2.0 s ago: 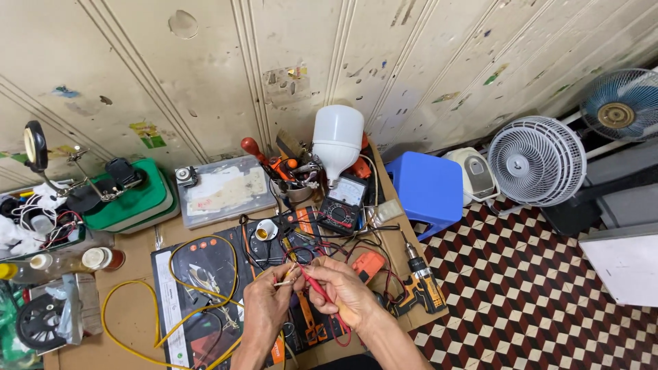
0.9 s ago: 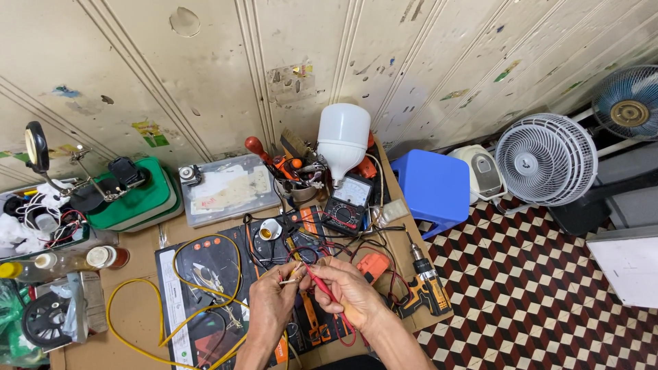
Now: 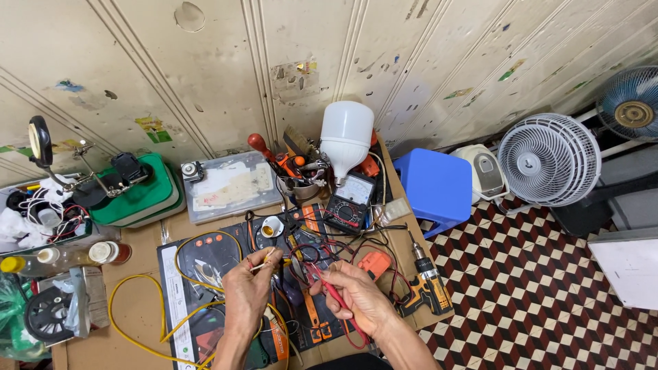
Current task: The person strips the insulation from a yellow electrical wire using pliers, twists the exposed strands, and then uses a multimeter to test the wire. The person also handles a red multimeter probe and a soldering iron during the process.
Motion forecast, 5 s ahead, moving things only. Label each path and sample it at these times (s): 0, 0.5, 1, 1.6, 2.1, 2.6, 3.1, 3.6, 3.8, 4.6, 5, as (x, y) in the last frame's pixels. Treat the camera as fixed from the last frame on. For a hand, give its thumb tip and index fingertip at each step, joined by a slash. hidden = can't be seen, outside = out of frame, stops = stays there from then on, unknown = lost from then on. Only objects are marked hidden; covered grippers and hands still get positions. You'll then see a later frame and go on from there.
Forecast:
yellow electrical wire: (200, 304) (203, 305) (177, 339) outside (150, 340) (159, 329) (158, 352) (140, 356) (97, 366) outside outside
red multimeter probe: (333, 292) (332, 289) (339, 335) stops
left hand: (278, 256)/(275, 252) (281, 269)/(281, 263) (146, 296)/(160, 292) (93, 324)/(123, 313) (52, 326)/(76, 317) (88, 341)/(109, 326) (123, 343)/(112, 314) (102, 327)/(118, 314) outside outside outside
right hand: (326, 272)/(328, 274) (308, 283)/(313, 263) (310, 292)/(313, 292) (159, 336)/(159, 323) (263, 307)/(264, 302) (231, 327)/(237, 314) (199, 354)/(197, 342) outside outside outside outside

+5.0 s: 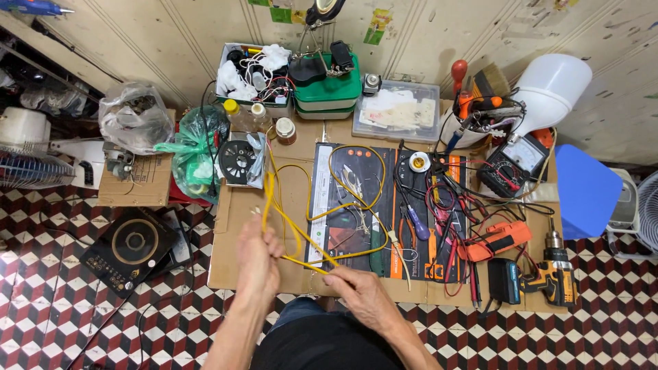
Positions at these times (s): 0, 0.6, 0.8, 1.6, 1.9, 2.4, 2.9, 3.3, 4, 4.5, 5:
yellow electrical wire: (314, 244) (306, 214) (344, 239) (285, 228) (285, 215) (317, 222) (306, 193) (305, 226) (351, 219) (343, 238) (336, 233)
left hand: (256, 218)/(267, 221) (172, 198)/(192, 205) (320, 234)/(333, 244) (126, 196)/(143, 194) (117, 201)/(136, 197) (265, 216)/(276, 229) (160, 186)/(181, 190) (184, 218)/(202, 216) (329, 235)/(316, 211) (313, 205)/(341, 206) (320, 236)/(317, 225)
right hand: (330, 279)/(330, 281) (382, 262)/(380, 266) (343, 255)/(342, 253) (408, 254)/(406, 251) (413, 250)/(412, 244) (374, 241)/(373, 235) (431, 182)/(427, 175) (454, 196)/(455, 195) (416, 229)/(413, 219) (340, 256)/(333, 264) (336, 255)/(325, 257)

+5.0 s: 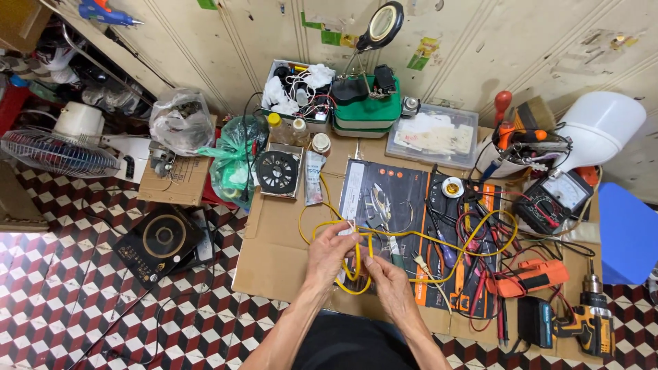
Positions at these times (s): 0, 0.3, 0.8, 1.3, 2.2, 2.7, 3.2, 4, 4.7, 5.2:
yellow electrical wire: (370, 236) (363, 237) (376, 233) (373, 236) (387, 235) (413, 242) (421, 239) (398, 247) (413, 238) (416, 242)
left hand: (355, 236)/(352, 226) (326, 237)/(320, 231) (302, 234)/(296, 229) (312, 229)/(308, 224) (353, 234)/(355, 235) (368, 214)/(373, 220) (374, 204)/(376, 211) (352, 214)/(351, 214) (373, 219)/(376, 222) (381, 227)/(386, 231)
right hand: (369, 258)/(356, 259) (356, 269)/(353, 259) (370, 289)/(368, 277) (393, 279)/(391, 270) (364, 273)/(368, 255) (381, 251)/(376, 246) (433, 239)/(429, 234) (436, 208)/(441, 190) (386, 217)/(378, 228) (399, 228)/(392, 240)

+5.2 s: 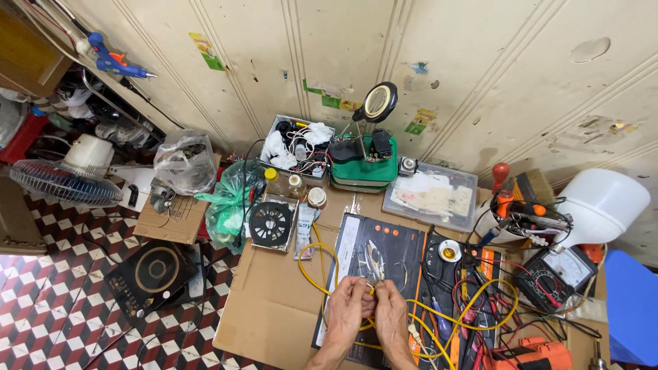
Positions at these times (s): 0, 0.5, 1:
yellow electrical wire: (396, 300) (394, 306) (383, 318)
left hand: (362, 282)/(367, 286) (368, 288)/(373, 296) (335, 305)/(338, 306)
right hand: (380, 284)/(372, 296) (376, 305)/(370, 303) (347, 327)/(345, 319)

